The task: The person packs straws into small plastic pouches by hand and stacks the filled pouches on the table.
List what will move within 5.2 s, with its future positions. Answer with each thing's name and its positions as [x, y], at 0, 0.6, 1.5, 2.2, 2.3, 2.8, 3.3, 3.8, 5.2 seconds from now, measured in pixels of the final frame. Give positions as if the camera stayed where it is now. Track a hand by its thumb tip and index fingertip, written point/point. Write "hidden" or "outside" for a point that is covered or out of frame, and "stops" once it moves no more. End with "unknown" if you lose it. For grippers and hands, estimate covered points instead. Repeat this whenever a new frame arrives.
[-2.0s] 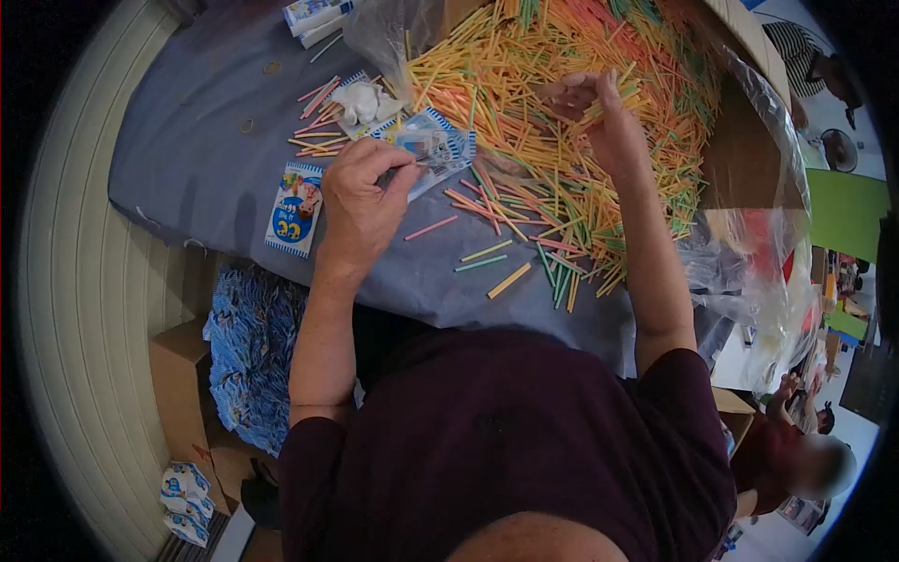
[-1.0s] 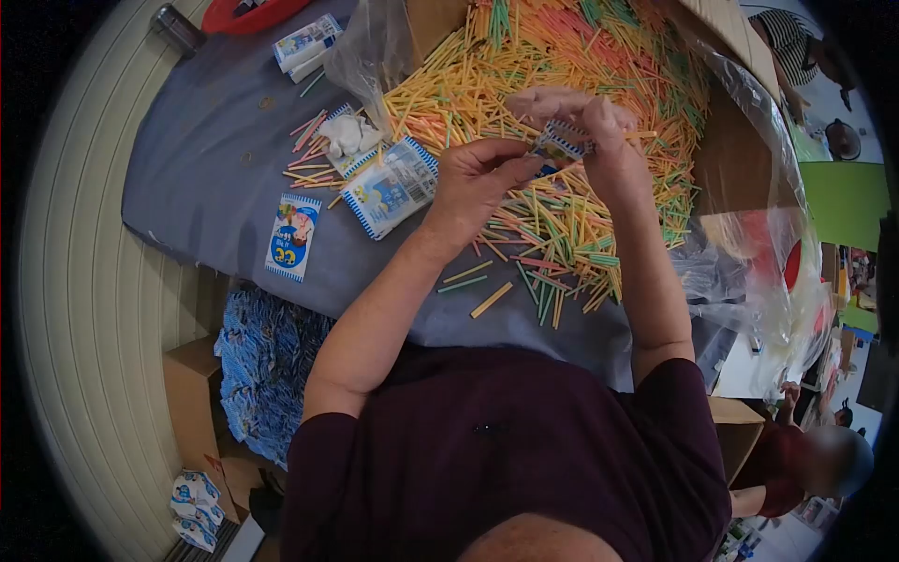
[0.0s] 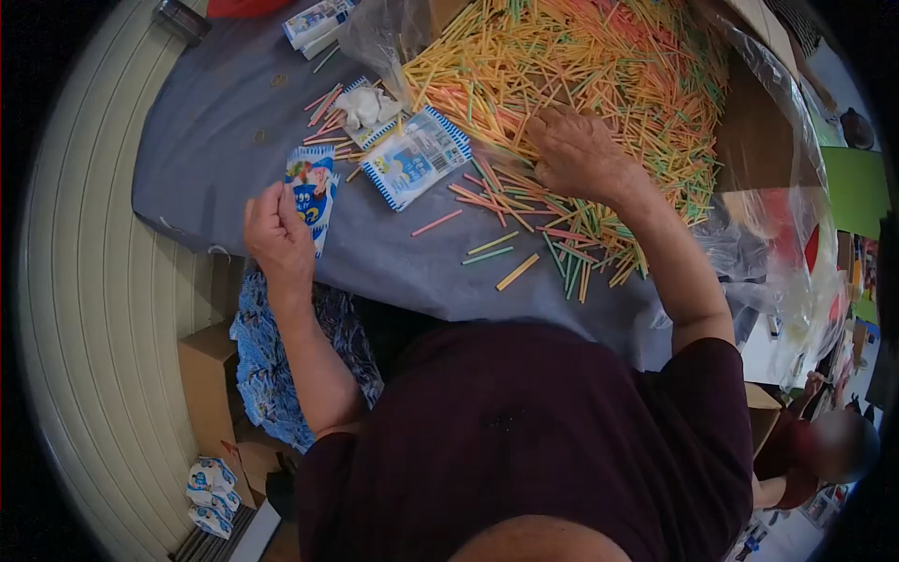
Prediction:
blue and white plastic pouch: [416, 157] [414, 147] [418, 149] [416, 151] [415, 152] [417, 154] [415, 154] [502, 168] [561, 96]
bunch of colorful straws: hidden [578, 125] [655, 134] [539, 92] [520, 88] [628, 78] [617, 93] [613, 121] [575, 83]
left hand: [285, 191]/[284, 185] [425, 191]/[428, 172] [422, 187]/[423, 189] [405, 176]/[406, 169] [405, 180]/[406, 172] [403, 180]/[403, 173] [398, 177]/[397, 171] [481, 190]/[474, 181] [528, 112]/[533, 101]
right hand: [546, 156]/[542, 132] [566, 143]/[559, 135] [656, 120]/[649, 134] [532, 108]/[526, 90] [537, 100]/[528, 87] [589, 68]/[579, 64] [609, 68]/[580, 57] [626, 80]/[618, 93] [599, 33]/[525, 19]

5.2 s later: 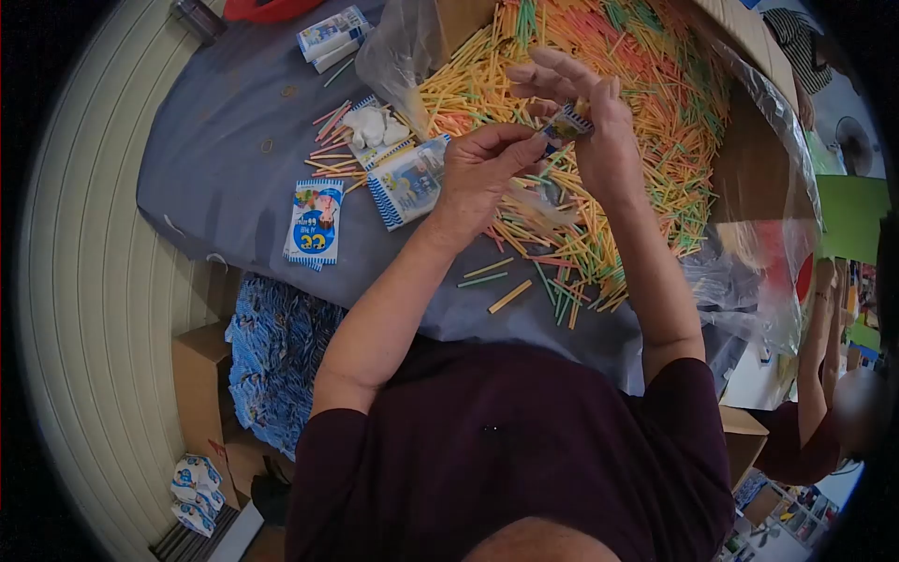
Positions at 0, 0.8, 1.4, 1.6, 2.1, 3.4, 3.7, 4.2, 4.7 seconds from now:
blue and white plastic pouch: [562, 129] [504, 205] [524, 214] [511, 215] [481, 238] [319, 219] stops
blue and white plastic pouch: [412, 181] [412, 181] [412, 181] [412, 181] [412, 181] [426, 172] [438, 170] [490, 148] [573, 125]
bunch of colorful straws: hidden hidden hidden hidden hidden [613, 115] [652, 113] [653, 111] [645, 108]
left hand: [529, 144]/[535, 133] [512, 217]/[507, 179] [498, 239]/[498, 201] [517, 236]/[519, 205] [493, 253]/[489, 224] [429, 208]/[431, 194] [428, 191]/[433, 174] [480, 169]/[471, 160] [560, 143]/[556, 131]
right hand: [602, 72]/[532, 53] [537, 147]/[487, 119] [534, 196]/[519, 151] [511, 186]/[497, 156] [482, 255]/[454, 203] [601, 124]/[601, 124] [616, 89]/[613, 113] [671, 79]/[624, 93] [639, 76]/[579, 95]

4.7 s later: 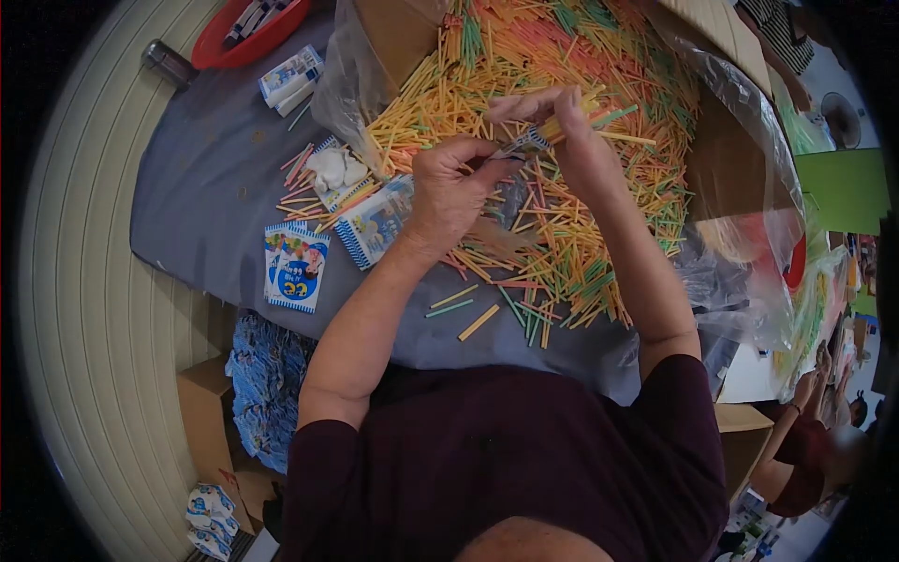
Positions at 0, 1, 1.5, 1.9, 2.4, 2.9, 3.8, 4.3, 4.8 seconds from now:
blue and white plastic pouch: [520, 146] [313, 258] [324, 285] stops
blue and white plastic pouch: [377, 221] [377, 221] [380, 210] [385, 210] [395, 207] [489, 167] [461, 183] [372, 273] [400, 298]
bunch of colorful straws: hidden hidden [593, 122] [588, 79] [573, 98] [546, 131] hidden hidden hidden
left hand: [509, 166]/[504, 155] [310, 279]/[296, 244] [392, 244]/[393, 236] [376, 225]/[378, 208] [388, 220]/[383, 213] [482, 189]/[474, 177] [432, 189]/[446, 177] [356, 284]/[342, 272] [385, 310]/[373, 289]
right hand: [576, 88]/[516, 117] [606, 128]/[561, 100] [587, 139]/[579, 122] [572, 81]/[565, 81] [567, 65]/[527, 86] [530, 103]/[486, 134] [535, 145]/[539, 89] [394, 286]/[358, 251] [435, 298]/[392, 293]

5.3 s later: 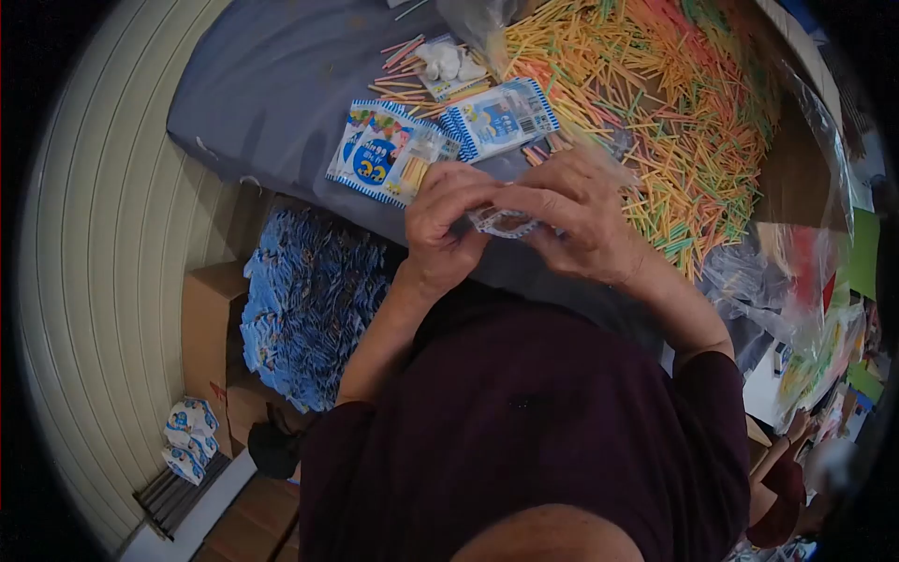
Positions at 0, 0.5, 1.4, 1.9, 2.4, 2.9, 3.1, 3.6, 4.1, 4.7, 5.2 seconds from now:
blue and white plastic pouch: [503, 221] [389, 149] [395, 165] [395, 165] [395, 165] [395, 165] [395, 165] [395, 165] [395, 165] hidden hidden
blue and white plastic pouch: [500, 119] [500, 119] [523, 100] [525, 103] [537, 102] [638, 82] [637, 86] [663, 73] [598, 124] [442, 128] [442, 128]
blue and white plastic pouch: hidden hidden hidden hidden hidden [497, 107] [497, 107] [497, 107] [497, 107] [526, 107] [525, 106]
bunch of colorful straws: hidden hidden [679, 30] [686, 67] [702, 76] [690, 76] [692, 82] [677, 71] hidden hidden hidden
left hand: [490, 217]/[502, 195] [393, 152]/[381, 124] [520, 143]/[527, 123] [513, 134]/[512, 131] [524, 119]/[520, 108] [616, 112]/[611, 97] [615, 111]/[611, 100] [640, 95]/[641, 82] [590, 141]/[585, 125] [496, 145]/[508, 107] [516, 145]/[517, 135]
right hand: [529, 227]/[500, 192] [650, 110]/[638, 84] [661, 49]/[654, 29] [676, 65]/[684, 53] [702, 54]/[670, 39] [710, 61]/[635, 48] [711, 60]/[641, 53] [688, 70]/[644, 22] [609, 131]/[593, 110] [688, 83]/[674, 64] [670, 76]/[658, 54]

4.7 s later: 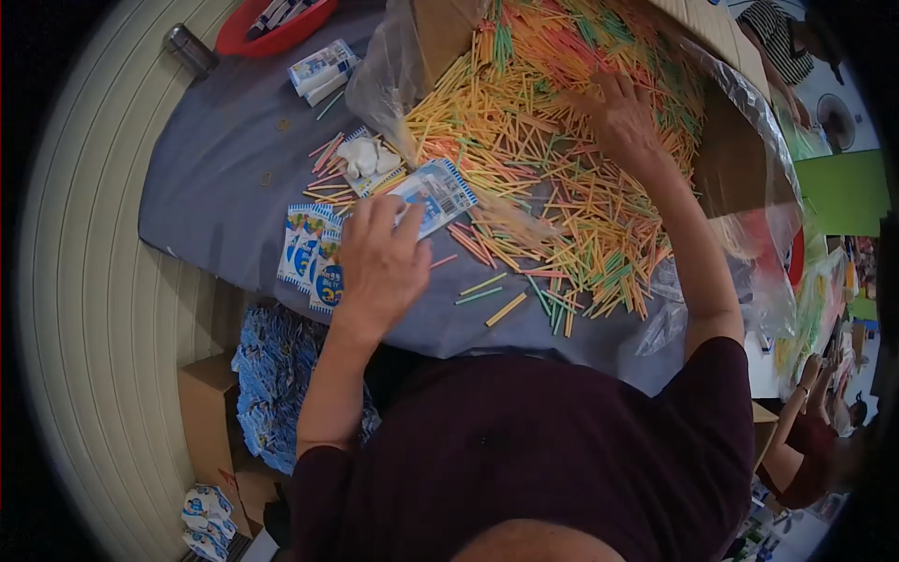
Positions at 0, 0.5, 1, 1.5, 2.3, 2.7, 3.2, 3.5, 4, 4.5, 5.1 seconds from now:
blue and white plastic pouch: [428, 198] [433, 191] [429, 188] [421, 193] [464, 169] [503, 147] [520, 175] [389, 267] [349, 269] stops
blue and white plastic pouch: hidden hidden hidden hidden hidden [414, 200] [414, 200] [414, 200] [433, 181] [441, 189] [423, 194]
bunch of colorful straws: hidden [581, 76] [595, 87] [569, 106] [542, 122] [526, 126] hidden hidden hidden hidden hidden
left hand: [412, 237]/[413, 201] [434, 228]/[433, 218] [438, 217]/[435, 216] [433, 225]/[435, 217] [459, 190]/[453, 179] [485, 165]/[488, 147] [532, 188]/[534, 167] [406, 266]/[405, 255] [439, 230]/[438, 192] [440, 231]/[446, 216] [424, 241]/[428, 220]
right hand: [595, 111]/[577, 97] [580, 108]/[564, 89] [591, 88]/[576, 95] [551, 102]/[544, 109] [536, 85]/[475, 118] [542, 88]/[478, 103] [548, 151]/[521, 91] [544, 207]/[528, 150] [546, 111]/[523, 86] [564, 137]/[551, 110] [562, 138]/[557, 122]

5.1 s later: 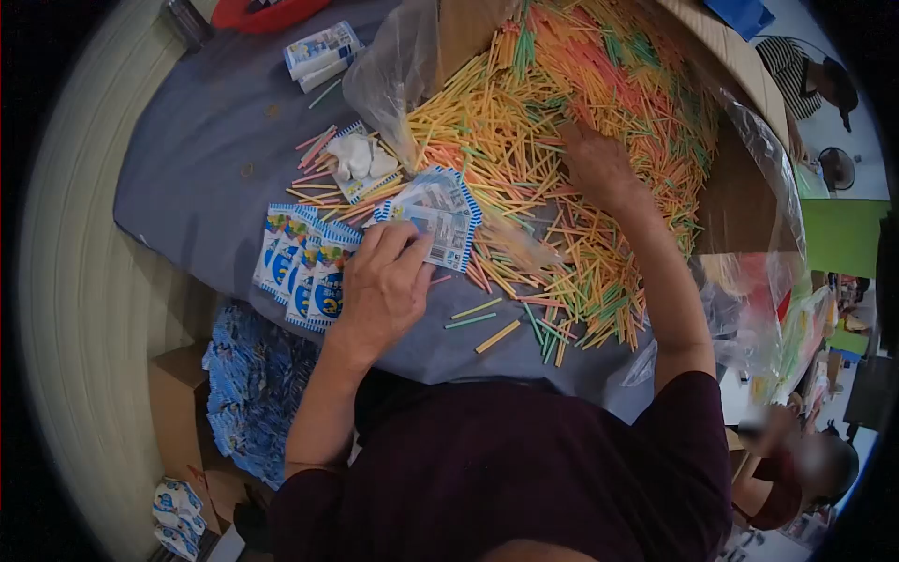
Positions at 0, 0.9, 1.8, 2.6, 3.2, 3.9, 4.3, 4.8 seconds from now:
blue and white plastic pouch: [428, 215] [418, 207] [441, 207] [565, 173] [573, 158] [514, 200] [432, 297] [322, 288]
bunch of colorful straws: hidden [550, 150] [574, 131] [664, 150] [626, 138] hidden hidden hidden
left hand: [419, 261]/[426, 238] [414, 244]/[418, 232] [424, 244]/[424, 238] [544, 195]/[542, 183] [570, 177]/[572, 159] [510, 229]/[506, 201] [446, 316]/[433, 258] [405, 261]/[413, 213]
right hand: [573, 158]/[570, 140] [541, 173]/[541, 146] [566, 138]/[573, 140] [680, 127]/[581, 117] [628, 125]/[567, 104] [608, 151]/[629, 119] [459, 309]/[441, 286] [538, 54]/[499, 46]

